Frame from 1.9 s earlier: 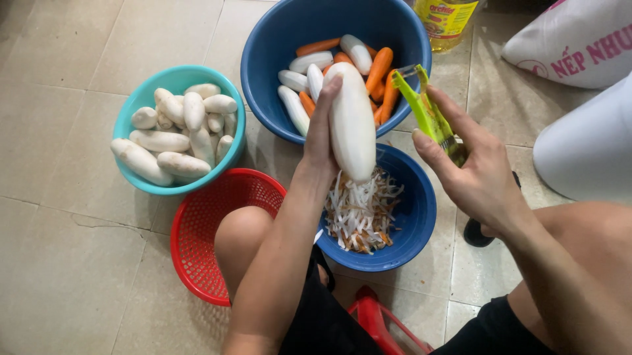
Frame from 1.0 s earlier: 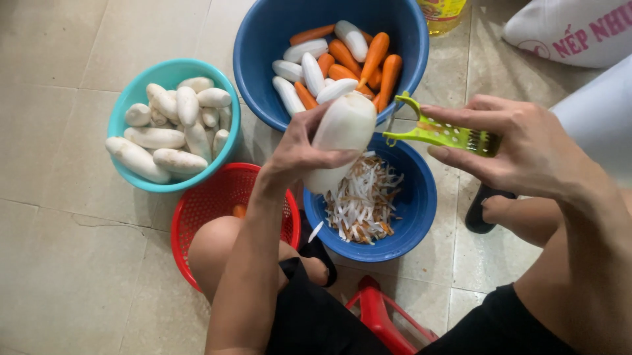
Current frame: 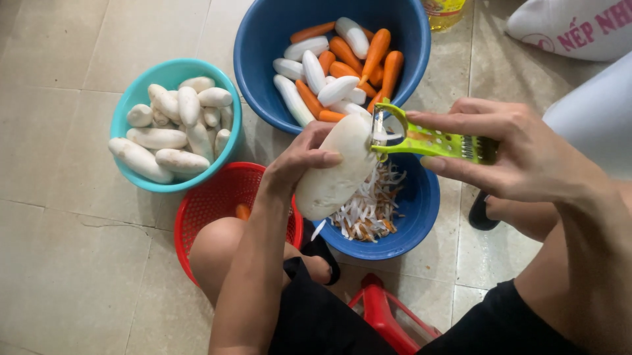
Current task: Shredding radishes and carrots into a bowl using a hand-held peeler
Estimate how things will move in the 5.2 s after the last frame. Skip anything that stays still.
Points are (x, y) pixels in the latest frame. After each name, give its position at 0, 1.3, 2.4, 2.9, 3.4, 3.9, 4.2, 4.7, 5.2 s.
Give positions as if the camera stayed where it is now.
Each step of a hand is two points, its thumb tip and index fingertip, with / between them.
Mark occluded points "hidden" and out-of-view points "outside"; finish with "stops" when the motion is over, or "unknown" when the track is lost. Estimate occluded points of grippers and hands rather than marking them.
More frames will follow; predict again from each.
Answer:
large white radish: (338, 166) (321, 146) (348, 114) (355, 118) (295, 91) (347, 106) (362, 119) (278, 78) (360, 110)
lime green peeler: (433, 140) (448, 143) (394, 109) (403, 98) (364, 165) (394, 113) (408, 95) (363, 175) (410, 105)
left hand: (340, 160)/(368, 145) (305, 105)/(357, 71) (325, 64)/(360, 56) (342, 77)/(362, 74) (234, 70)/(273, 50) (330, 67)/(350, 56) (353, 86)/(368, 81) (225, 55)/(270, 39) (347, 81)/(362, 72)
right hand: (432, 170)/(407, 117) (448, 118)/(418, 153) (384, 135)/(394, 77) (393, 127)/(405, 68) (360, 191)/(364, 141) (384, 140)/(397, 81) (398, 124)/(412, 65) (359, 196)/(362, 144) (399, 135)/(416, 75)

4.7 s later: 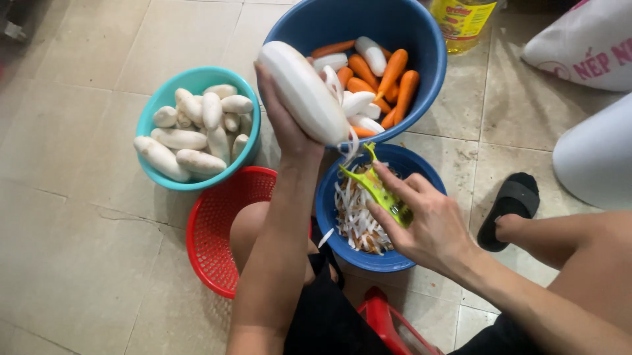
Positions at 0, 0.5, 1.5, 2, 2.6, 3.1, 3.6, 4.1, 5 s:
large white radish: (304, 93) (378, 127) (329, 99) (382, 131) (311, 91) (360, 114) (302, 88) (362, 122) (311, 91)
lime green peeler: (377, 187) (426, 125) (398, 160) (428, 115) (386, 173) (402, 141) (376, 193) (409, 135) (375, 194)
left hand: (259, 70)/(299, 57) (368, 100)/(382, 92) (303, 75)/(325, 58) (381, 113)/(389, 92) (281, 70)/(302, 55) (351, 94)/(356, 74) (268, 70)/(290, 52) (355, 99)/(368, 78) (282, 69)/(298, 62)
right hand: (372, 207)/(378, 159) (414, 152)/(433, 98) (390, 182)/(402, 132) (415, 140)/(437, 86) (379, 199)/(388, 151) (392, 165)/(407, 114) (373, 212)/(376, 167) (399, 161)/(414, 109) (373, 217)/(380, 169)

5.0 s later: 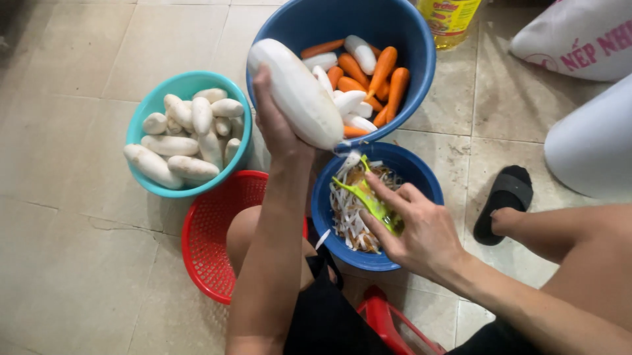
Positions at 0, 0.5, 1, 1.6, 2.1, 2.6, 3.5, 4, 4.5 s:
large white radish: (297, 94) (304, 98) (313, 101) (281, 96) (296, 101) (367, 133) (295, 97) (335, 119) (363, 131)
lime green peeler: (367, 194) (372, 172) (373, 161) (365, 188) (391, 161) (421, 122) (377, 186) (396, 140) (414, 122)
left hand: (267, 72)/(283, 64) (279, 77)/(292, 65) (304, 82)/(293, 57) (255, 72)/(261, 61) (274, 79)/(297, 65) (358, 114)/(372, 96) (264, 70)/(284, 59) (327, 92)/(355, 72) (355, 110)/(364, 83)
right hand: (366, 218)/(371, 169) (365, 193)/(372, 144) (367, 185)/(374, 134) (360, 209)/(360, 164) (387, 186)/(378, 141) (410, 150)/(420, 95) (372, 210)/(376, 161) (386, 164)/(396, 112) (401, 153)/(416, 99)

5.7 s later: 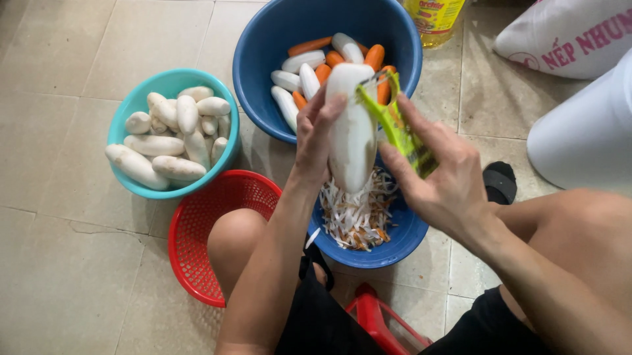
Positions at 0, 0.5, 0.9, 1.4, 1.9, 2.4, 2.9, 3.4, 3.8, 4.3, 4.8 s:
large white radish: (352, 127) (301, 107) (305, 134) (302, 110) (294, 101) stops
lime green peeler: (397, 122) (380, 198) (408, 183) (413, 167) (408, 165) (403, 170) (377, 174) (379, 167) (378, 157) (403, 115) (417, 94)
long orange carrot: hidden hidden (244, 224) (244, 224) (244, 224) (244, 224) (235, 229) (248, 208) (278, 178) (368, 138) (380, 112)
left hand: (341, 99)/(346, 76) (268, 76)/(304, 71) (299, 111)/(303, 106) (314, 110)/(290, 107) (322, 149)/(323, 148) (304, 194)/(304, 196) (251, 231)/(230, 226) (251, 202)/(244, 209) (262, 141)/(286, 147) (345, 78)/(366, 79) (365, 71)/(383, 79)
right hand: (383, 152)/(399, 97) (374, 219)/(376, 181) (404, 195)/(406, 166) (406, 181)/(408, 150) (401, 182)/(402, 151) (396, 188)/(399, 151) (369, 190)/(375, 158) (373, 182)/(375, 152) (373, 181)/(371, 135) (387, 140)/(403, 87) (402, 116)/(422, 65)

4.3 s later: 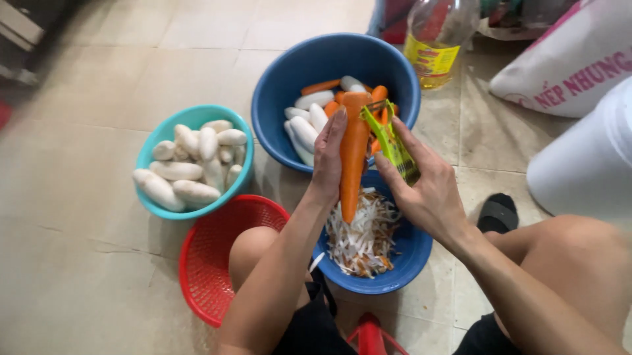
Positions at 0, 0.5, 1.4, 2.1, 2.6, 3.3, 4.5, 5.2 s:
lime green peeler: (391, 141) (402, 124) (401, 137) (367, 199) (399, 132) (368, 188) (368, 191) (395, 142)
long orange carrot: (353, 153) (363, 134) (366, 142) (300, 111) (363, 144) (306, 114) (303, 114) (362, 143)
left hand: (343, 111)/(362, 111) (360, 105)/(376, 112) (361, 113)/(375, 109) (271, 89)/(304, 84) (359, 118)/(375, 115) (285, 87)/(315, 95) (275, 93)/(312, 89) (355, 115)/(367, 106)
right hand: (377, 161)/(391, 118) (390, 141)/(407, 101) (390, 156)/(407, 111) (361, 220)/(366, 176) (388, 152)/(406, 107) (362, 210)/(369, 165) (364, 212)/(369, 168) (382, 166)/(400, 121)

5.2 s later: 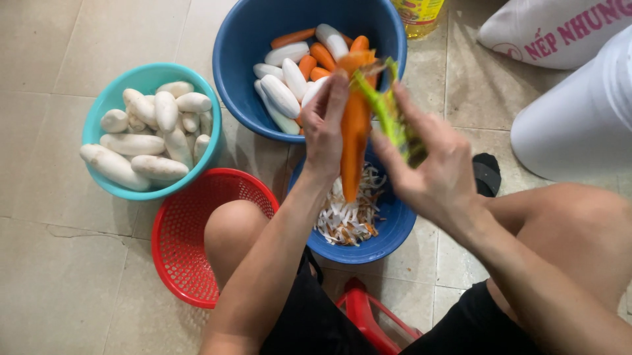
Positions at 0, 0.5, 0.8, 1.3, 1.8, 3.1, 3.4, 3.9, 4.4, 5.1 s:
lime green peeler: (389, 112) (365, 157) (394, 107) (354, 166) (378, 132) (373, 151) (394, 109) (378, 128) (369, 146) (389, 113)
long orange carrot: (354, 125) (289, 91) (355, 128) (310, 91) (335, 111) (312, 96) (359, 131) (347, 116) (314, 100) (354, 129)
left hand: (339, 77)/(353, 64) (247, 48)/(298, 41) (342, 79)/(356, 70) (275, 54)/(301, 49) (308, 61)/(338, 60) (277, 49)/(312, 52) (346, 81)/(363, 73) (328, 71)/(335, 56) (279, 52)/(316, 62) (340, 81)/(349, 62)
right hand: (374, 142)/(395, 85) (356, 180)/(366, 129) (381, 132)/(401, 75) (350, 190)/(357, 140) (366, 155)/(381, 102) (362, 175)/(375, 120) (380, 134)/(404, 78) (368, 155)/(383, 101) (360, 171)/(372, 117) (373, 142)/(394, 86)

